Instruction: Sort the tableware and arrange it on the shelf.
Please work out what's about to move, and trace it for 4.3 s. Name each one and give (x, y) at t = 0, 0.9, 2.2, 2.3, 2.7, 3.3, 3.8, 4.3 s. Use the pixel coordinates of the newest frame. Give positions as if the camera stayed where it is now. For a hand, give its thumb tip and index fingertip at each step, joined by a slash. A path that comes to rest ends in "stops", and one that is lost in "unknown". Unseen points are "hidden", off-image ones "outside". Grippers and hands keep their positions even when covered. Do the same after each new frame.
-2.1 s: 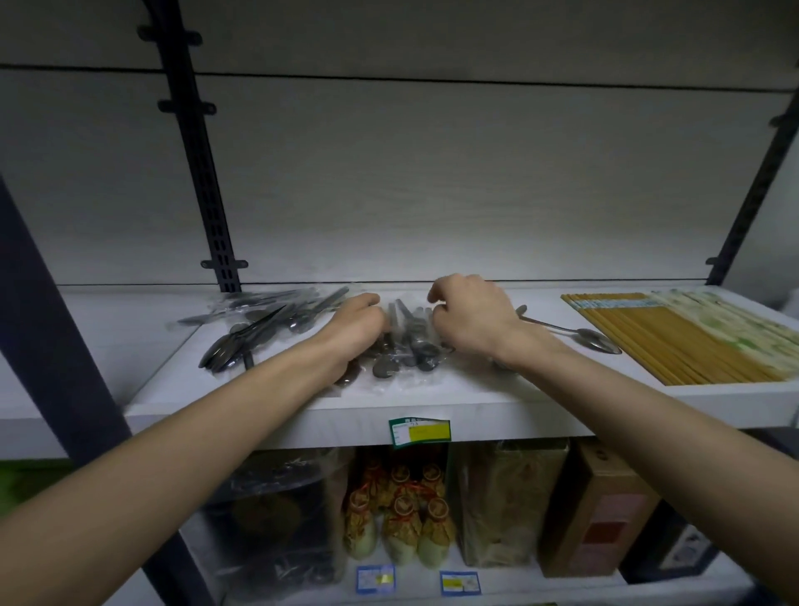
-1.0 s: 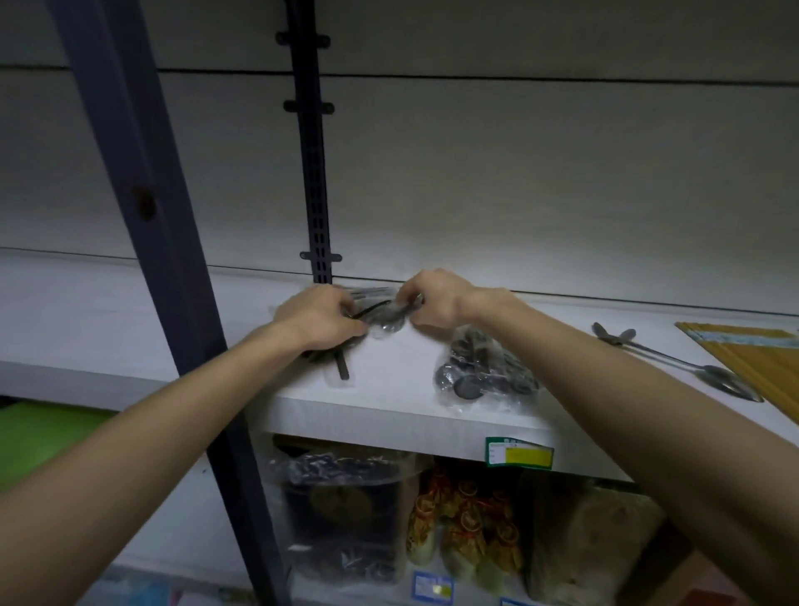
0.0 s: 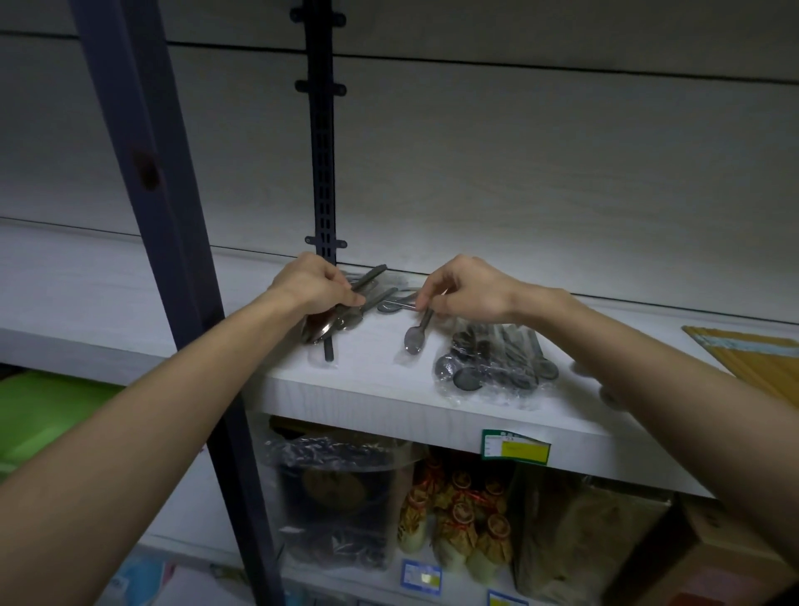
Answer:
small plastic-wrapped spoon: (419, 330) (420, 332) (419, 329) (419, 329) (419, 329) (417, 330) (404, 316) (406, 305)
steel spoon: (331, 312) (338, 302) (648, 392) stops
left hand: (367, 302)/(353, 299) (356, 278)/(342, 300) (479, 274)/(462, 286) (435, 276)/(422, 285) (376, 286)/(346, 295) (332, 313)/(367, 306) (348, 332)/(369, 309) (359, 324)/(347, 316)
right hand: (434, 301)/(419, 306) (443, 298)/(429, 304) (598, 300)/(611, 320) (579, 294)/(590, 312) (421, 284)/(419, 288) (439, 326)/(411, 310) (414, 307)/(377, 282) (422, 309)/(423, 294)

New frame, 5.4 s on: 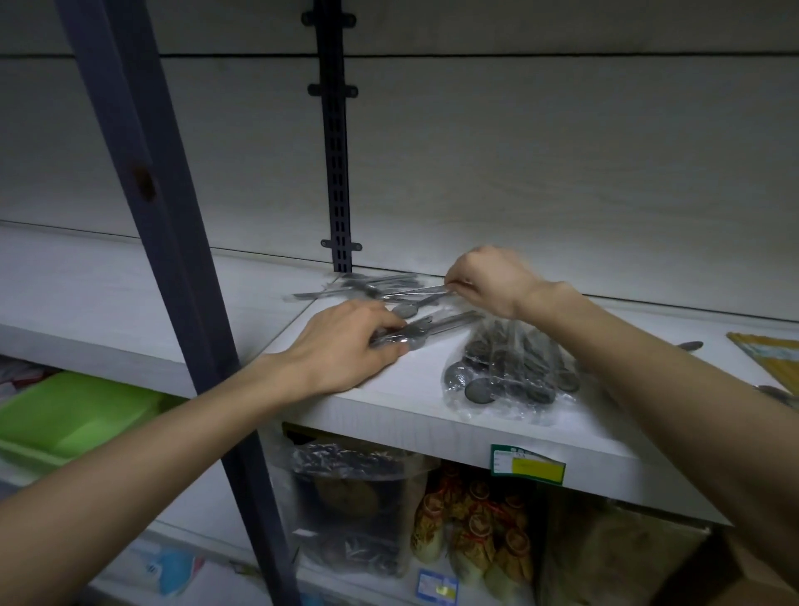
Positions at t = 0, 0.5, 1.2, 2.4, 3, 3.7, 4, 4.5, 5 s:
bunch of plastic-wrapped round spoons: (508, 369) (508, 369) (508, 369) (508, 369) (508, 369) (508, 369) (492, 372) (486, 374) (485, 371)
bunch of plastic-wrapped slim spoons: (381, 291) (381, 291) (411, 295) (383, 299) (375, 299) (394, 308) (372, 330) (381, 347) (394, 355)
small plastic-wrapped spoon: (439, 326) (470, 321) (447, 335) stops
small steel spoon: (418, 291) (580, 218) hidden hidden hidden hidden hidden hidden hidden
left hand: (411, 342)/(409, 318) (481, 313)/(446, 327) (428, 302)/(409, 308) (376, 300)/(373, 301) (390, 310)/(355, 281) (399, 291)/(362, 302) (392, 285)/(367, 285) (403, 300)/(399, 274) (432, 319)/(411, 305)
right hand: (451, 284)/(449, 287) (665, 247)/(661, 250) (563, 266)/(577, 295) (428, 286)/(414, 276) (400, 287)/(393, 277) (432, 283)/(451, 270) (409, 314)/(421, 322) (439, 287)/(432, 288) (454, 321)/(468, 315)

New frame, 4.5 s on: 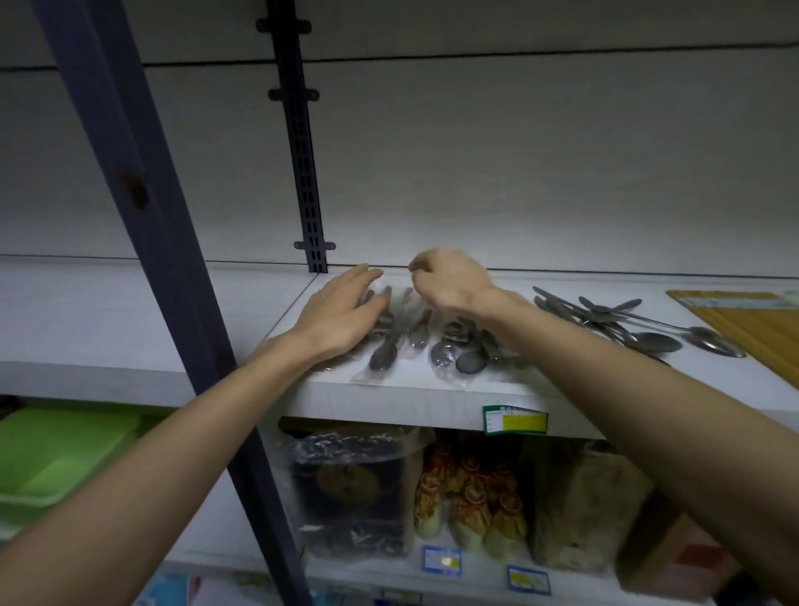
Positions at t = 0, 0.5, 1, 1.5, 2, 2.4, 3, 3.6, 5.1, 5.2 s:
bunch of plastic-wrapped round spoons: (469, 347) (468, 345) (471, 342) (471, 337) (464, 337) (466, 331) (450, 245) (459, 238) (456, 261) (456, 262)
bunch of plastic-wrapped slim spoons: (372, 332) (386, 336) (389, 329) (388, 330) (399, 331) (392, 321) (396, 217) (395, 256) stops
left hand: (385, 289)/(377, 266) (414, 304)/(392, 294) (423, 316)/(371, 287) (424, 302)/(357, 324) (436, 315)/(406, 313) (423, 308)/(411, 304) (429, 235)/(397, 207) (428, 262)/(407, 257) (419, 253)/(414, 249) (424, 248)/(420, 248)
right hand: (417, 274)/(410, 276) (434, 303)/(445, 298) (446, 309)/(484, 314) (453, 288)/(498, 317) (430, 329)/(461, 312) (434, 325)/(449, 307) (427, 248)/(451, 209) (432, 221)/(458, 201) (433, 275)/(436, 264) (431, 277)/(430, 266)

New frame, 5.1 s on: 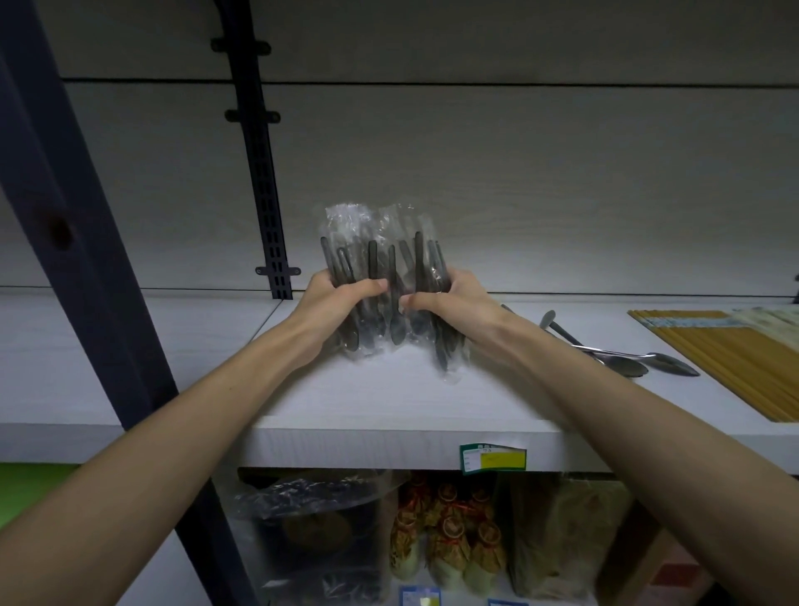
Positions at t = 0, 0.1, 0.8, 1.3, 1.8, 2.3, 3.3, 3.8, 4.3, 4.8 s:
bunch of plastic-wrapped round spoons: (427, 290) (427, 291) (418, 296) (407, 280) (395, 290) (365, 302) (373, 363) (389, 364) (367, 372) (370, 373)
bunch of plastic-wrapped slim spoons: (356, 280) (362, 282) (378, 280) (376, 275) (362, 287) (330, 303) (330, 369) (336, 371) (314, 379) (308, 381)
left hand: (388, 281)/(383, 277) (393, 276)/(390, 275) (415, 286)/(406, 275) (424, 282)/(402, 263) (404, 300)/(384, 274) (385, 295)/(359, 275) (402, 349)/(349, 308) (398, 329)/(349, 302) (346, 324)/(335, 318) (348, 313)/(338, 296)
right hand: (404, 303)/(406, 292) (401, 306)/(401, 294) (396, 334)/(407, 277) (383, 320)/(401, 290) (390, 320)/(393, 313) (374, 329)/(372, 305) (407, 325)/(409, 326) (427, 346)/(433, 362) (373, 335)/(384, 351) (364, 337)/(376, 336)

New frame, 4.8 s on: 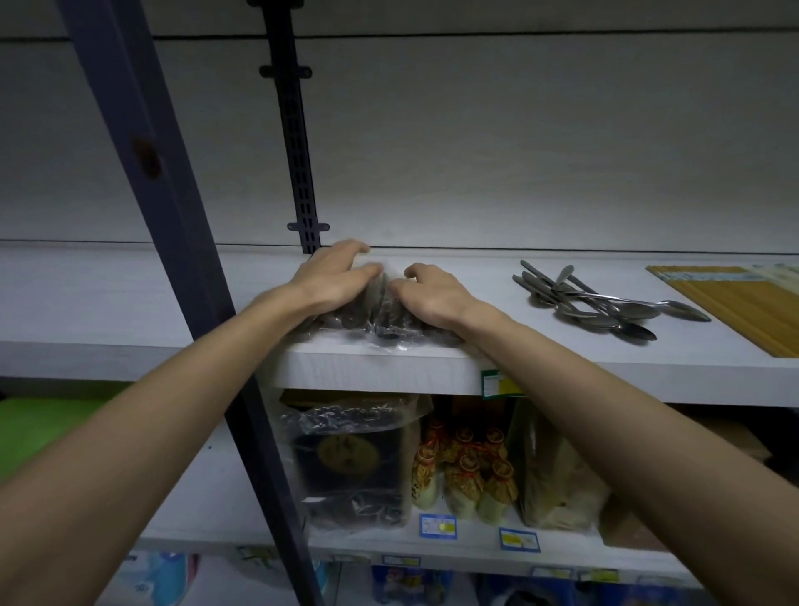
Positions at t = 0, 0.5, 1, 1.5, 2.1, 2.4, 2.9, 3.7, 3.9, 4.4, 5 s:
bunch of plastic-wrapped round spoons: (399, 312) (401, 314) (392, 316) (402, 314) (435, 305) stops
bunch of plastic-wrapped slim spoons: (347, 312) (343, 313) (338, 316) (351, 318) (404, 309) stops
long steel spoon: (655, 305) (655, 305) (655, 305) (655, 305) (655, 305) (662, 313) (631, 282) (626, 310) (635, 310) (657, 314) (667, 322)
steel spoon: (578, 315) (578, 315) (578, 315) (578, 315) (578, 315) (574, 312) (561, 314) (547, 303) (549, 304) (539, 311) (530, 319)
steel spoon: hidden hidden hidden hidden hidden hidden (621, 286) (621, 286) (621, 286) (604, 303) (589, 310)
steel spoon: hidden hidden hidden hidden hidden hidden hidden (622, 311) (622, 311) (622, 311) (605, 327)
left hand: (377, 261)/(367, 247) (396, 252)/(380, 243) (372, 251)/(341, 242) (366, 282)/(343, 282) (538, 246)/(522, 258) (604, 294)/(576, 299) (575, 300)/(552, 274) (563, 292)/(527, 272) (565, 302)/(539, 282) (545, 306)/(527, 314) (542, 302)/(524, 293)
right hand: (393, 281)/(403, 283) (401, 270)/(417, 263) (384, 287)/(406, 300) (407, 295)/(418, 300) (639, 281)/(616, 273) (642, 299)/(628, 304) (635, 270)/(625, 271) (599, 298)/(614, 308) (605, 299)/(636, 306) (632, 307)/(660, 314) (583, 322)/(603, 325)

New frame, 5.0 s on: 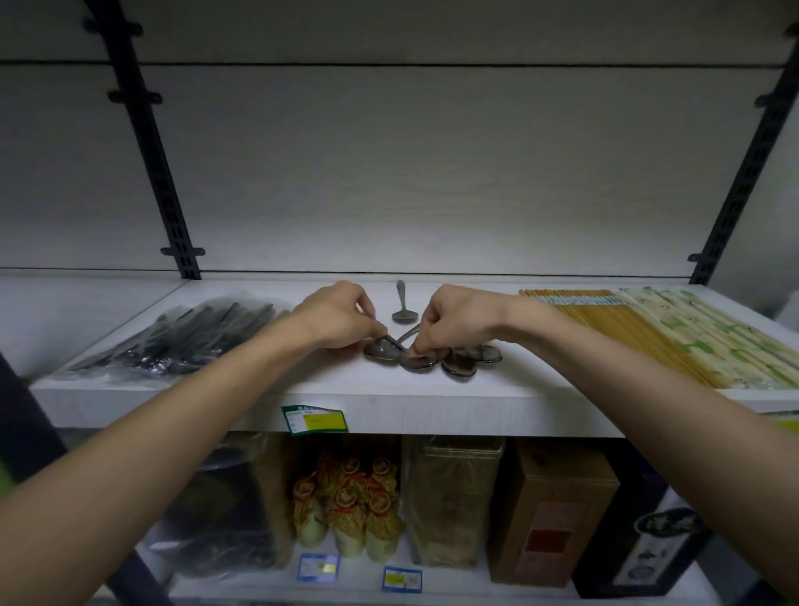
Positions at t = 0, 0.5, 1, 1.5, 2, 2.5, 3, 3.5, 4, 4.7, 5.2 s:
long steel spoon: (486, 351) (486, 351) (486, 351) (486, 351) (486, 351) (486, 351) (486, 351) (486, 351) (479, 349) (436, 356) (432, 354)
steel spoon: (456, 361) (456, 361) (456, 361) (456, 361) (456, 361) (456, 361) (456, 361) (456, 361) (456, 361) (413, 354) (410, 352)
steel spoon: (381, 346) (381, 343) (398, 354) (392, 357) (389, 354) (373, 352) (381, 352) stops
steel spoon: (399, 340) (413, 352) (412, 351) (402, 350) (397, 347) (382, 340) (384, 345) (384, 348) stops
steel spoon: (422, 357) (457, 328) (464, 308) (447, 338) (455, 351) (454, 351) (454, 351) (454, 351) (454, 351) (421, 352) (416, 349)
left hand: (387, 329)/(372, 320) (386, 330)/(380, 308) (394, 358)/(385, 341) (417, 333)/(374, 358) (400, 347)/(379, 355) (383, 346)/(362, 357) (383, 328)/(368, 357) (388, 327)/(371, 352) (396, 354)/(369, 355) (392, 363)/(374, 361) (384, 359)/(370, 362)
right hand: (411, 350)/(431, 354) (467, 328)/(480, 344) (472, 309)/(483, 326) (460, 332)/(475, 343) (458, 332)/(477, 339) (387, 306)/(406, 303) (392, 299)/(400, 309) (402, 328)/(409, 339) (472, 348)/(486, 355) (443, 353)/(447, 358) (438, 349)/(437, 354)

